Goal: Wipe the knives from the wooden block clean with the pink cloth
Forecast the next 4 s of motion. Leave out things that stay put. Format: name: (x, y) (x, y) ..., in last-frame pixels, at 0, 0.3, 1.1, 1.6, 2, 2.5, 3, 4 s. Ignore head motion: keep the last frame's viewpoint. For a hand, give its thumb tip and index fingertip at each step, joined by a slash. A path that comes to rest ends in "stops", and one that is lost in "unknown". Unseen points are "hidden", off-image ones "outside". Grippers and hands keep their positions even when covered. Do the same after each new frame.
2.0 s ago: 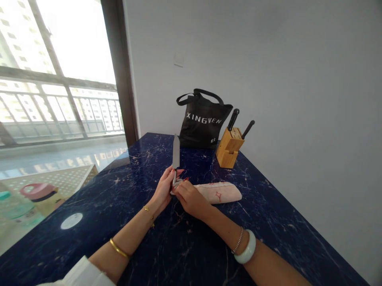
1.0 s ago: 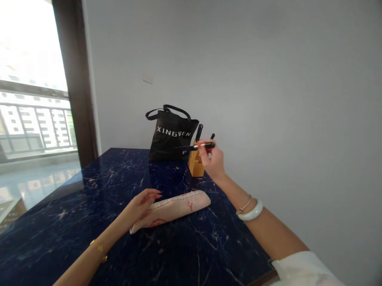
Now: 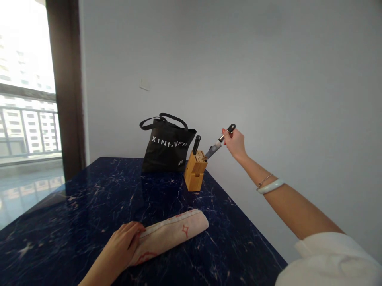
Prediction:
large knife with black and steel handle: (219, 142) (217, 143) (206, 148) (205, 154) stops
small black-handled knife: (208, 157) (208, 157) (208, 157) (208, 155) (236, 133) (131, 220) (116, 219) (152, 212)
pink patterned cloth: (169, 236) (169, 236) (169, 236) (169, 236) (169, 236) (169, 236) (180, 227) (190, 221)
left hand: (140, 234)/(146, 233) (140, 234)/(146, 233) (139, 235)/(146, 233) (140, 233)/(146, 233) (133, 224)/(136, 219) (142, 211)/(149, 211) (127, 216)/(129, 216) (151, 225)/(152, 228)
right hand: (224, 130)/(224, 136) (221, 128)/(222, 134) (202, 147)/(207, 148) (205, 152)/(206, 152) (244, 125)/(243, 120) (162, 220)/(161, 210) (148, 230)/(144, 231) (154, 214)/(149, 215)

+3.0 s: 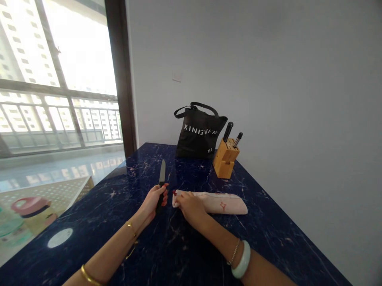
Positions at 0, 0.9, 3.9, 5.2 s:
small black-handled knife: (162, 184) (186, 186) hidden (185, 187)
pink patterned cloth: (211, 203) (220, 197) (224, 201) (221, 201)
left hand: (168, 185)/(169, 185) (185, 197)/(186, 199) unknown
right hand: (183, 199)/(180, 200) (188, 188)/(184, 188) (196, 184)/(193, 184) (189, 191)/(186, 192)

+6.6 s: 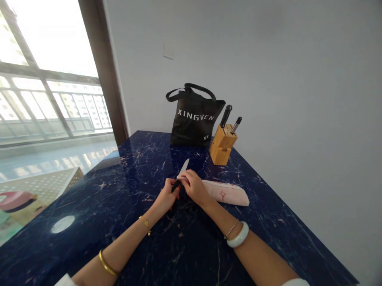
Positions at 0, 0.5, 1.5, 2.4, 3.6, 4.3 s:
pink patterned cloth: (216, 191) (216, 192) (216, 192) (224, 190) (217, 193) (217, 193)
right hand: (183, 179)/(180, 180) (184, 180)/(181, 180) (183, 178)/(180, 178) (206, 164)/(205, 163) (184, 178)/(181, 178) (185, 179)/(182, 179)

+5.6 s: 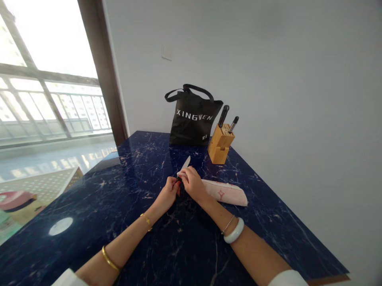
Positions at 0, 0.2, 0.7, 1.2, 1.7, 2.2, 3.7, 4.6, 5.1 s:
small black-handled knife: (184, 175) (184, 175) (183, 175) (182, 174) (180, 174) (184, 181) (170, 168) (178, 165) (178, 166)
pink patterned cloth: (215, 191) (216, 191) (222, 190) (215, 192) (214, 191) (219, 191) (205, 194) (209, 193) (210, 194)
right hand: (184, 175)/(181, 176) (186, 174)/(182, 174) (206, 162)/(204, 161) (183, 175)/(180, 174) (182, 176)/(179, 176) (192, 168)/(190, 168) (169, 189)/(166, 190) (185, 173)/(182, 172) (180, 178)/(176, 176)

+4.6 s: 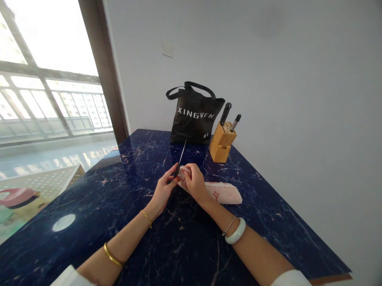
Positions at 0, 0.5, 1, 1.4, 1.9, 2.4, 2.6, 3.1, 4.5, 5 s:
small black-handled knife: (179, 163) (180, 165) (182, 166) (184, 168) (184, 172) (180, 173) (178, 173) (176, 171) (266, 130) (258, 121)
right hand: (186, 171)/(183, 170) (182, 176)/(178, 174) (186, 173)/(183, 172) (185, 172)/(181, 171) (183, 174)/(179, 173) (181, 175)/(179, 175) (178, 178)/(175, 179) (173, 183)/(171, 184) (266, 127)/(264, 130) (258, 116)/(256, 121)

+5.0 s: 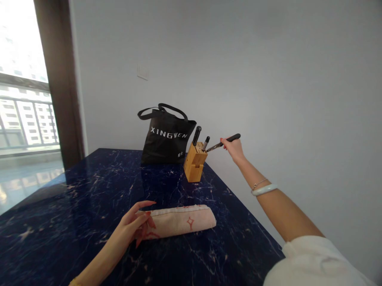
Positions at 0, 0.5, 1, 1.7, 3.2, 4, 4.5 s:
small black-handled knife: (222, 144) (209, 141) (207, 147) stops
pink patterned cloth: (176, 221) (176, 221) (176, 221) (171, 223) (171, 217) (159, 221) (166, 217)
left hand: (152, 211)/(155, 202) (151, 210)/(154, 203) (144, 207)/(148, 199) (130, 211)/(132, 208) (151, 228)/(155, 220) (137, 218)/(148, 208) (150, 220)/(151, 220)
right hand: (222, 139)/(222, 143) (210, 133)/(210, 141) (208, 141)/(208, 148) (206, 204)/(210, 209) (176, 190)/(176, 181) (168, 204)/(167, 203) (179, 230)/(172, 216)

